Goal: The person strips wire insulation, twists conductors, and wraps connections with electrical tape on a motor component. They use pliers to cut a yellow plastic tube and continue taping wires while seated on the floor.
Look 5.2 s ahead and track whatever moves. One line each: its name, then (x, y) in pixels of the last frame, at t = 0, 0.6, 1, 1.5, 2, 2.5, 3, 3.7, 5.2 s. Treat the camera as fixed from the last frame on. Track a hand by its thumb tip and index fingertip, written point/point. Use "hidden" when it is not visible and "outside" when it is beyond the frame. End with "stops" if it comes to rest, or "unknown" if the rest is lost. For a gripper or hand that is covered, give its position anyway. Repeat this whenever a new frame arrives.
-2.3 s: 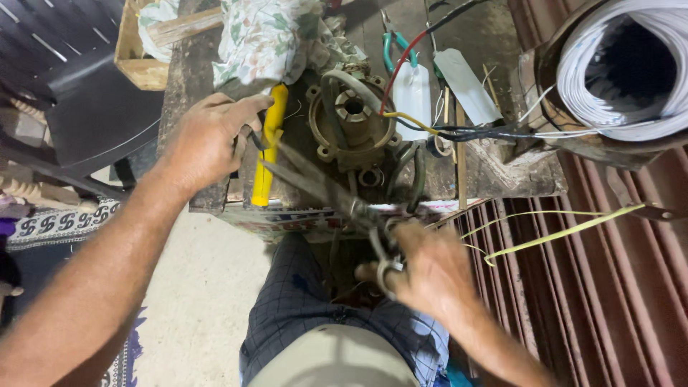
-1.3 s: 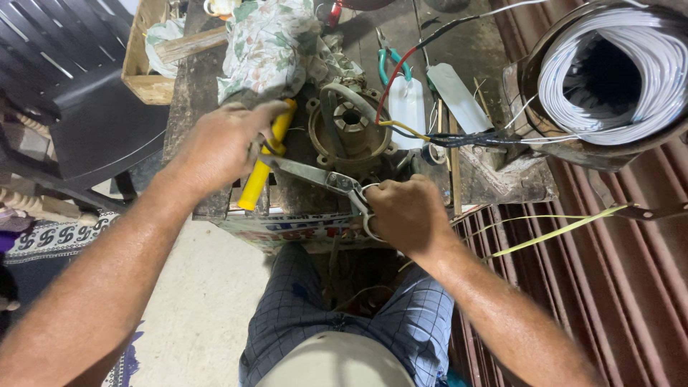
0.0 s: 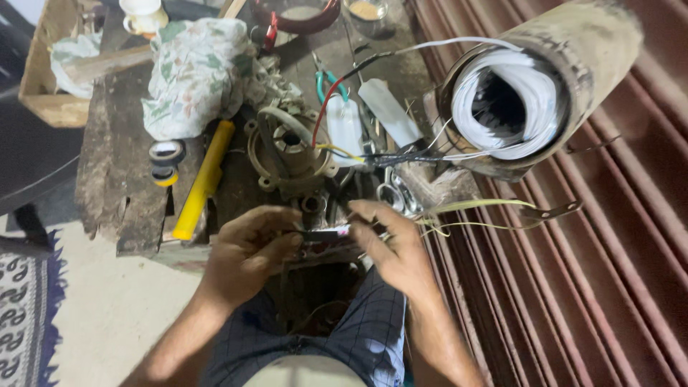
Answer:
strip of black rubber tape: (319, 233) (377, 264) (381, 259) (370, 273) (373, 279) (369, 277) (366, 288) (410, 266) (399, 216)
yellow tape backing piece: hidden (354, 256) (361, 264) (365, 268) (368, 276) (363, 272) (360, 282) (305, 298) hidden
left hand: (298, 240)/(299, 219) (346, 266)/(351, 250) (357, 269)/(360, 273) (358, 270)/(364, 272) (362, 285)/(363, 285) (359, 282)/(364, 281) (361, 292)/(359, 286) (290, 309)/(293, 299) (348, 202)/(337, 187)
right hand: (357, 230)/(355, 205) (375, 268)/(376, 258) (375, 267)/(396, 250) (363, 281)/(370, 266) (382, 276)/(378, 275) (372, 278)/(373, 269) (373, 284)/(370, 282) (436, 258)/(427, 258) (379, 215)/(379, 209)

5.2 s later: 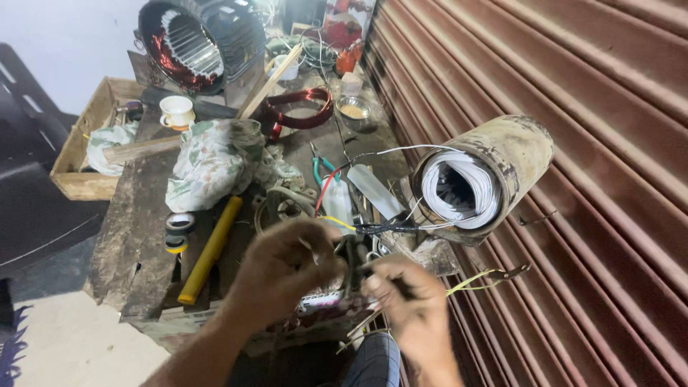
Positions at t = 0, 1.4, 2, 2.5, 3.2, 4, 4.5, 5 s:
strip of black rubber tape: (387, 282) (385, 212) (359, 196) (362, 196) (356, 218) (346, 184) (354, 205) (355, 215)
red lead wire spliced to white wire: (325, 187) (335, 204) (344, 201) (349, 201) (346, 206) (328, 219) (339, 201) (339, 196)
left hand: (341, 268)/(331, 254) (351, 222)/(343, 190) (341, 210)/(343, 187) (344, 210)/(348, 190) (343, 209)/(344, 197) (344, 207)/(335, 199) (337, 209)/(345, 195) (334, 203)/(338, 193)
right hand: (369, 281)/(369, 275) (396, 213)/(393, 210) (356, 204)/(355, 208) (358, 204)/(358, 211) (360, 241)/(354, 243) (343, 161)/(340, 158) (379, 193)/(368, 157) (355, 211)/(350, 206)

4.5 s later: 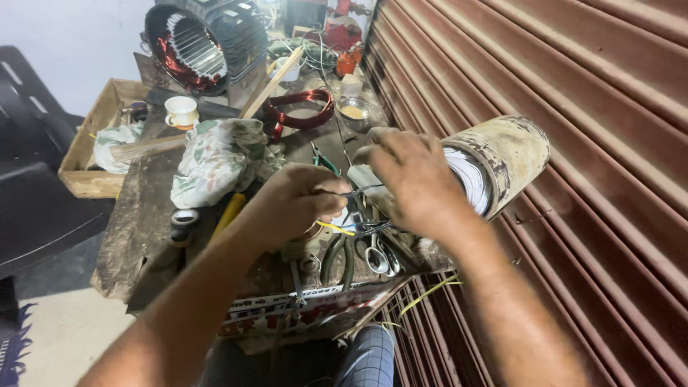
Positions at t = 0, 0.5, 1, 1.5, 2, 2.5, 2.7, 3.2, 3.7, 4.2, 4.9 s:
strip of black rubber tape: (354, 202) (355, 211) (350, 174) (360, 214) (356, 192) (353, 195) (361, 214) (358, 195) (354, 182) (362, 208) (358, 179)
left hand: (336, 205)/(344, 192) (334, 199)/(338, 190) (337, 206)/(340, 184) (334, 203)/(340, 203) (341, 203)/(343, 201) (340, 199)/(348, 188) (345, 202)/(350, 196) (342, 203)/(335, 209) (343, 206)/(347, 195) (351, 204)/(354, 192) (350, 211)/(354, 192)
right hand: (378, 190)/(367, 155) (355, 207)/(350, 201) (362, 165)/(356, 157) (370, 181)/(356, 142) (378, 181)/(371, 173) (356, 181)/(349, 150) (371, 185)/(355, 155) (368, 188)/(365, 180) (358, 180)/(359, 172) (369, 209)/(361, 188) (359, 172)/(360, 172)

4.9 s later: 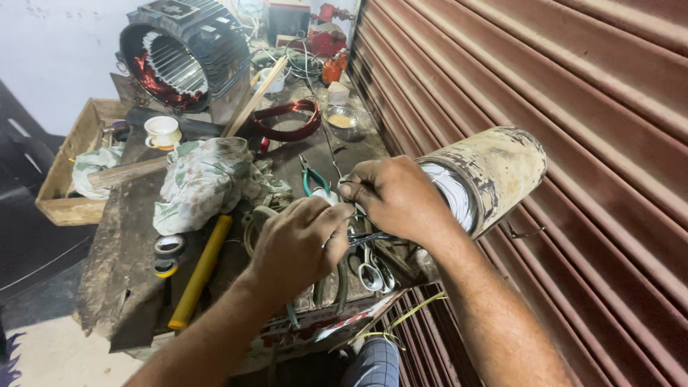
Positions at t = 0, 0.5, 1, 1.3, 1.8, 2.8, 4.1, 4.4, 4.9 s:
strip of black rubber tape: (347, 196) (354, 231) (348, 200) (350, 218) (351, 225) (348, 225) (352, 226) (349, 225) (352, 207)
red lead wire spliced to white wire: (333, 228) (327, 216) (330, 226) (329, 223) (328, 213) (322, 219) (323, 217) (325, 219) (341, 220)
left hand: (341, 230)/(343, 210) (339, 229)/(340, 225) (335, 224)/(337, 208) (340, 218)/(343, 210) (340, 222)/(350, 220) (330, 230)/(336, 225) (332, 231)/(339, 220) (330, 229)/(340, 223) (342, 226)/(346, 209)
right hand: (348, 189)/(349, 187) (358, 227)/(355, 207) (359, 182)/(357, 180) (358, 202)/(348, 178) (356, 233)/(358, 225) (351, 211)/(354, 188) (349, 217)/(350, 194) (359, 233)/(359, 224) (357, 194)/(360, 195)

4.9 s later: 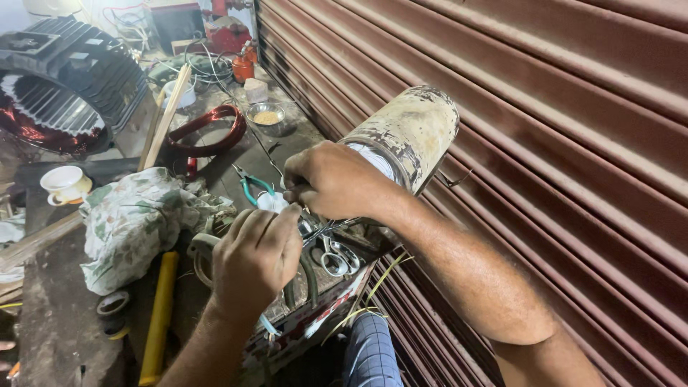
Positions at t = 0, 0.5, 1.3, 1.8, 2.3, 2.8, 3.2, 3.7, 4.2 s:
strip of black rubber tape: (298, 204) (301, 216) (290, 202) (292, 216) (285, 218) (290, 215) (283, 225) (287, 231) (293, 226)
red lead wire spliced to white wire: (290, 220) (272, 217) (278, 229) (274, 220) (262, 238) (272, 220) (260, 238) (266, 240) (278, 235)
left hand: (293, 226)/(291, 208) (292, 223)/(299, 214) (283, 224)/(281, 205) (276, 222)/(283, 221) (281, 229)/(264, 211) (279, 224)/(274, 201) (287, 239)/(288, 231) (265, 247)/(269, 237) (271, 237)/(277, 230)
right hand: (299, 190)/(303, 189) (305, 213)/(295, 200) (297, 196)/(293, 195) (298, 219)/(293, 213) (286, 214)/(284, 210) (296, 221)/(299, 211) (308, 223)/(315, 211) stops

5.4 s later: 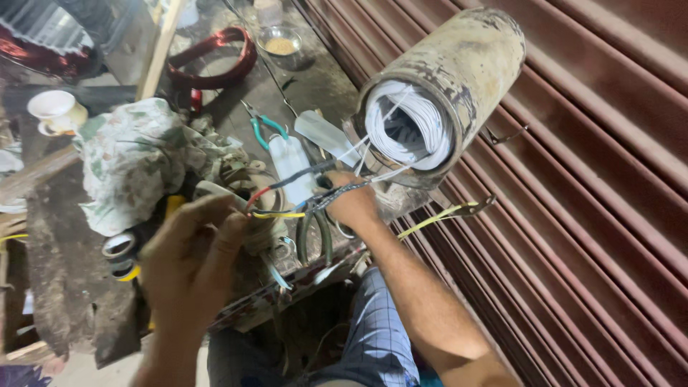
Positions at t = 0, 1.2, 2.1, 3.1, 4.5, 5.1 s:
black electrical tape roll: (120, 247) (126, 238) (281, 250) (325, 233) (332, 225) (322, 221)
left hand: (238, 220)/(231, 202) (140, 255)/(129, 237) (282, 268)/(283, 254) (330, 255)/(310, 220) (322, 237)/(315, 218) (300, 209)/(311, 214)
right hand: (317, 191)/(326, 182) (332, 218)/(334, 204) (324, 276)/(318, 231) (329, 248)/(334, 226) (338, 237)/(340, 216) (331, 236)/(335, 215)

